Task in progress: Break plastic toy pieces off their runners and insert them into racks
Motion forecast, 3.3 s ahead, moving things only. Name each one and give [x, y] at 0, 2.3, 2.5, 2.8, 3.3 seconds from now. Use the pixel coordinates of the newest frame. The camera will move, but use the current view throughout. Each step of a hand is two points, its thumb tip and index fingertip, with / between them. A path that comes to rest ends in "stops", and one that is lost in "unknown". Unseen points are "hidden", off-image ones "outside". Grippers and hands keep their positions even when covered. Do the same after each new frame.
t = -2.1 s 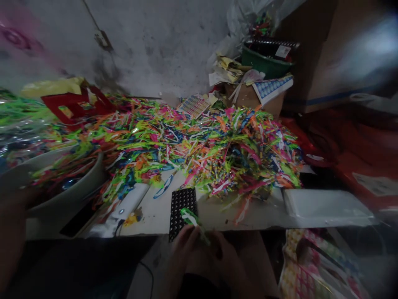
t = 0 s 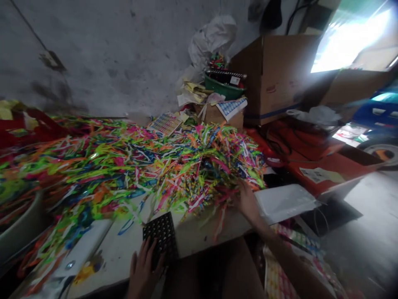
right hand: [231, 192]/[235, 180] [212, 170]/[217, 154] unknown

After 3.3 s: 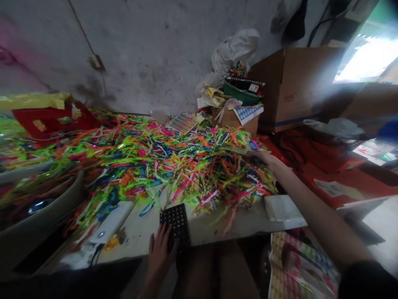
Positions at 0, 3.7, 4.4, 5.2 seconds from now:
black perforated rack: [175, 228] [163, 233] stops
right hand: [245, 156]/[247, 159] [164, 210]/[168, 210] [164, 212]/[165, 209] [166, 276]/[165, 274]

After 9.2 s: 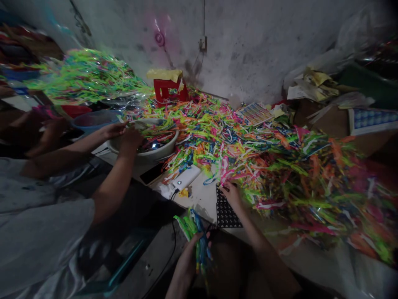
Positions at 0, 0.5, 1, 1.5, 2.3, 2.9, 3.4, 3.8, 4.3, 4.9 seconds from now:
bunch of colorful plastic toys: hidden [196, 231] [196, 224] [202, 221] [198, 224] [199, 224] [199, 224] [200, 223] [203, 223] [209, 230]
blue and white plastic toy: hidden hidden hidden [211, 213] [221, 185] [226, 173] stops
blue and white plastic toy: hidden hidden hidden hidden hidden hidden hidden hidden [207, 216] [237, 177]
right hand: [220, 187]/[221, 186] [219, 186]/[219, 185] [216, 202]/[218, 207] [224, 239]/[222, 238] unknown

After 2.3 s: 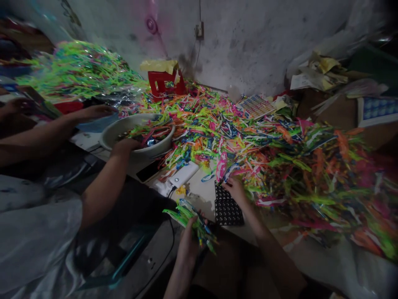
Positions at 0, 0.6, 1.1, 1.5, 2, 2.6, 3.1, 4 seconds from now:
bunch of colorful plastic toys: [195, 223] [196, 222] [195, 223] [196, 223] [200, 222] [206, 229] [192, 227] [195, 228]
blue and white plastic toy: [219, 182] [224, 169] [224, 169] [224, 169] [224, 169] [224, 169] hidden hidden
blue and white plastic toy: hidden hidden hidden hidden [203, 215] [235, 174] [229, 178] [220, 172]
left hand: [198, 216]/[200, 211] [200, 217]/[202, 210] [199, 216]/[204, 208] [200, 216]/[203, 206] [202, 216]/[204, 205] [206, 217]/[206, 209] [196, 219]/[195, 212] [197, 219]/[196, 212]

